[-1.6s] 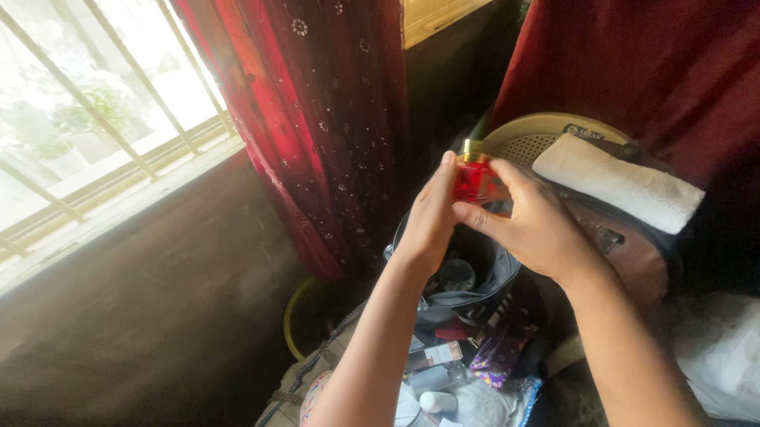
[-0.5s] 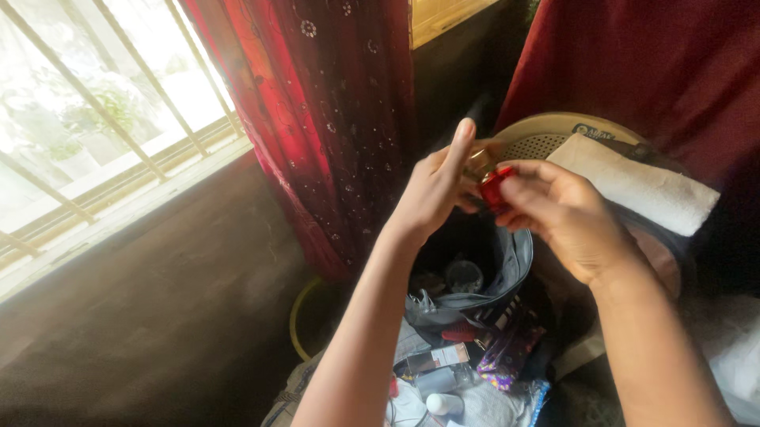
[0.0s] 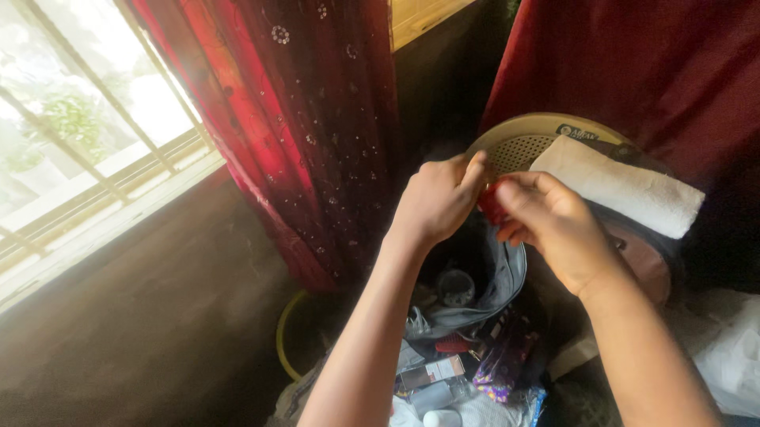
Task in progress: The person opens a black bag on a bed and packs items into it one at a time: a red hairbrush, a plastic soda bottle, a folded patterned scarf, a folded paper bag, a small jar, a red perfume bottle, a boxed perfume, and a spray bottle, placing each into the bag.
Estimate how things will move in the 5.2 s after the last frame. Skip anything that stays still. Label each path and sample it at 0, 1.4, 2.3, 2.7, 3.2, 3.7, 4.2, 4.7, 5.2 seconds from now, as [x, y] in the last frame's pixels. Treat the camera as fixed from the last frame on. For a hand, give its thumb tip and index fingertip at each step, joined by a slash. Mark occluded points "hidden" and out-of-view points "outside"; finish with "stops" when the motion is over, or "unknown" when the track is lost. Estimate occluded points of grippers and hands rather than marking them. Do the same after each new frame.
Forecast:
red perfume bottle with gold cap: [490, 200] [465, 266] hidden hidden hidden hidden hidden hidden hidden
long black perfume box: [430, 374] [430, 374] [430, 374] [430, 374] [430, 374] [430, 374] [435, 346] [435, 340] [462, 197]
left hand: [480, 155]/[476, 182] [471, 247]/[462, 248] [465, 257]/[468, 260] [453, 239]/[453, 242] [481, 379]/[478, 362] [437, 353]/[431, 337] [431, 353]/[424, 337] [433, 356]/[422, 349] [434, 182]/[444, 197]
right hand: [510, 186]/[497, 185] [469, 256]/[461, 258] [468, 239]/[483, 227] [477, 283]/[477, 288] [450, 355]/[442, 348] [450, 360]/[442, 341] [451, 344]/[441, 323] [452, 358]/[450, 329] [500, 211]/[496, 194]

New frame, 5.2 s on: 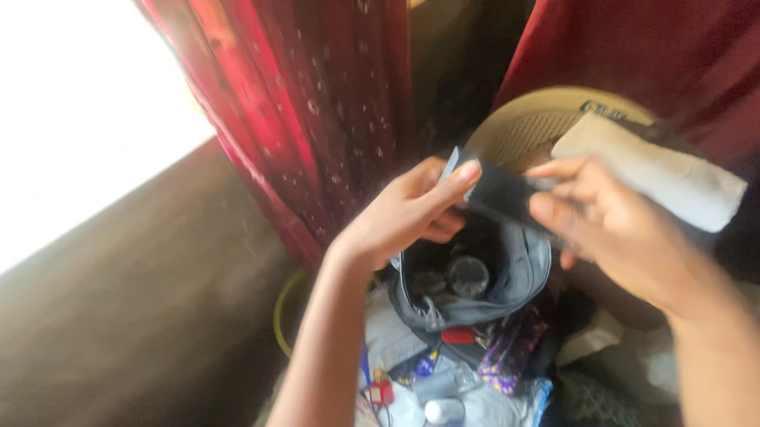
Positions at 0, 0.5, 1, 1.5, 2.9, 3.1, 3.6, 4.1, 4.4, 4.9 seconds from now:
long black perfume box: [501, 195] [628, 171] [675, 196] [732, 379] [627, 192] [703, 122] [589, 133] [566, 138] [583, 153] [591, 167]
left hand: [464, 173]/[467, 189] [494, 184]/[498, 195] [495, 171]/[492, 180] [579, 319]/[584, 256] [566, 210]/[585, 201] [611, 191]/[686, 122] [559, 142]/[522, 126] [461, 171]/[514, 167] [469, 186]/[500, 202] [471, 182]/[526, 193]
right hand: [537, 211]/[530, 189] [657, 127]/[674, 100] [666, 182]/[680, 139] [615, 249]/[581, 216] [579, 218]/[546, 211] [609, 194]/[576, 186] [565, 186]/[545, 169] [523, 179]/[520, 160] [529, 182]/[549, 160] [556, 166]/[615, 102]

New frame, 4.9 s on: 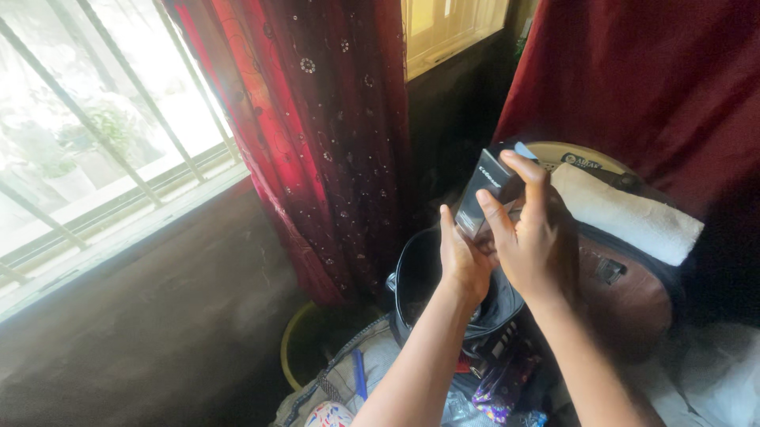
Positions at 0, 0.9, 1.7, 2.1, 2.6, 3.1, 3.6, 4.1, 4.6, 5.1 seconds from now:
long black perfume box: [489, 192] [501, 188] [533, 287] [513, 315] [526, 320] [533, 311] [542, 292] [543, 299] [524, 316] [524, 314]
slim dark red perfume bottle: hidden hidden [453, 218] [492, 215] [482, 209] [482, 248] [462, 226] [464, 227] [483, 207] [489, 214]
shiny silver perfume cap: hidden hidden [435, 161] [502, 138] [444, 199] [472, 207] [516, 202] [489, 203] [489, 159] [493, 177]
left hand: [448, 211]/[490, 220] [451, 213]/[474, 210] [452, 149]/[447, 154] [521, 135]/[502, 129] [447, 192]/[455, 205] [482, 197]/[490, 209] [452, 187]/[476, 193] [487, 222]/[486, 229] [478, 177]/[483, 190] [492, 158]/[494, 151]
right hand: [483, 194]/[511, 155] [503, 199]/[538, 171] [550, 203]/[518, 226] [483, 224]/[467, 215] [470, 220]/[487, 254] [500, 223]/[487, 216] [526, 210]/[511, 182] [494, 211]/[498, 193] [480, 226]/[475, 202] [471, 223]/[488, 210]

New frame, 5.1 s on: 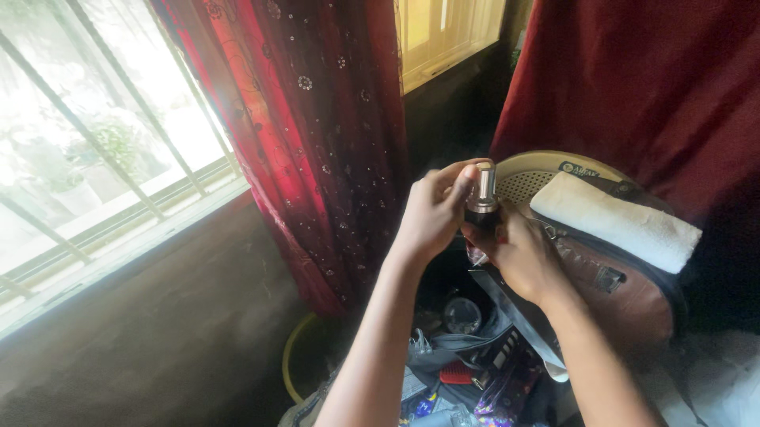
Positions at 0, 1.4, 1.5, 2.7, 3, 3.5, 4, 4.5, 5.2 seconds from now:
long black perfume box: [519, 317] [422, 193] [429, 193] [447, 205] [437, 214] [458, 212] [504, 208] [492, 174] [476, 219]
slim dark red perfume bottle: [481, 218] [507, 180] [501, 191] [521, 195] [538, 193] [513, 189] hidden hidden hidden
shiny silver perfume cap: [483, 183] [530, 135] [517, 145] [548, 175] [596, 167] [558, 165] hidden hidden hidden
left hand: [479, 164]/[483, 157] [416, 192]/[401, 196] [421, 194]/[413, 201] [411, 212]/[440, 208] [420, 210]/[426, 210] [425, 213]/[450, 213] [496, 247]/[479, 210] [498, 212]/[492, 151] [496, 242]/[499, 189]
right hand: [465, 228]/[482, 215] [489, 193]/[529, 133] [487, 205]/[536, 129] [500, 205]/[569, 147] [528, 196]/[619, 139] [502, 198]/[579, 141] [503, 202]/[505, 155] [532, 159]/[539, 129] [505, 172]/[494, 163]

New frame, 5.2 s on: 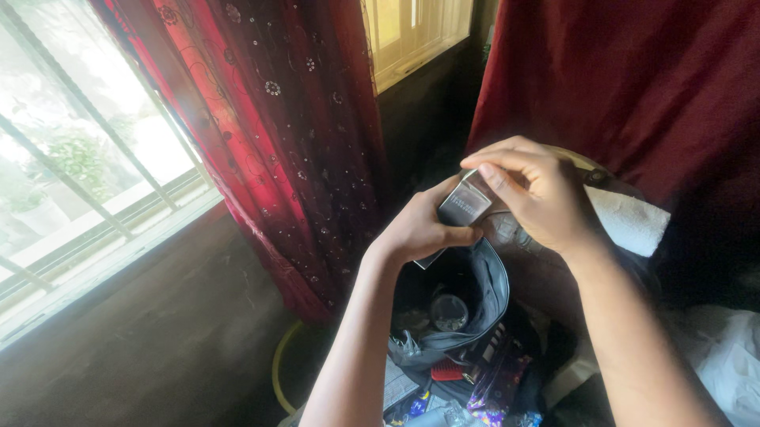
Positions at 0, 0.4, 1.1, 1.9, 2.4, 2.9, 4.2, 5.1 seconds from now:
long black perfume box: [456, 218] [459, 237] [447, 227] [442, 253] hidden hidden hidden [441, 283]
black leather bag: [448, 304] [448, 304] [448, 304] [448, 304] [448, 304] [460, 285] [438, 280] [457, 315]
left hand: [477, 240]/[477, 186] [478, 261]/[476, 210] [479, 247]/[475, 197] [439, 278]/[433, 269] [459, 291]/[454, 279] [469, 335]/[478, 340] [479, 273]/[485, 245] [446, 422]/[443, 416]
right hand: [481, 170]/[470, 161] [468, 204]/[470, 194] [465, 197]/[454, 173] [452, 255]/[450, 236] [470, 276]/[462, 259] [465, 300]/[462, 273] [498, 251]/[499, 253] [484, 394]/[477, 378]

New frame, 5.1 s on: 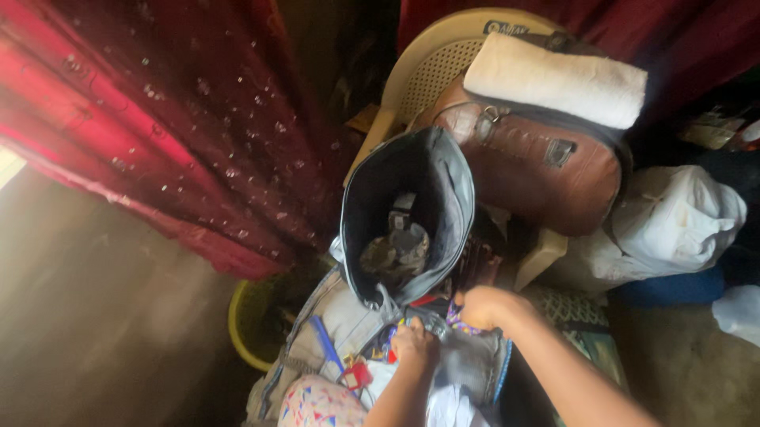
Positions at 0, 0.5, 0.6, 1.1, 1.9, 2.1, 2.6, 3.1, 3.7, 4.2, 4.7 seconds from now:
clear glass spray bottle: hidden [528, 233] [519, 169] [477, 159] [534, 184] [552, 192] [551, 213] [518, 193] [510, 189] [496, 156] [507, 144]
large grey spray bottle cap: hidden [478, 246] [465, 160] [420, 67] [524, 103] [565, 110] [652, 35] [641, 60] [506, 90] [452, 85] [416, 103]
left hand: [430, 347]/[426, 341] [521, 195]/[516, 207] [451, 95]/[454, 130] [452, 51]/[459, 70] [594, 129]/[480, 73] [607, 188]/[502, 63] [635, 199]/[564, 119] [577, 193]/[508, 132] [565, 145]/[537, 105] [438, 48]/[462, 74] [469, 60]/[458, 90]
right hand: [469, 319]/[456, 303] [521, 174]/[491, 210] [535, 153]/[487, 154] [488, 129]/[450, 114] [507, 95]/[534, 143] [569, 102]/[523, 77] outside [665, 28]/outside [499, 129]/[499, 36] [506, 194]/[453, 139] [478, 181]/[514, 103]

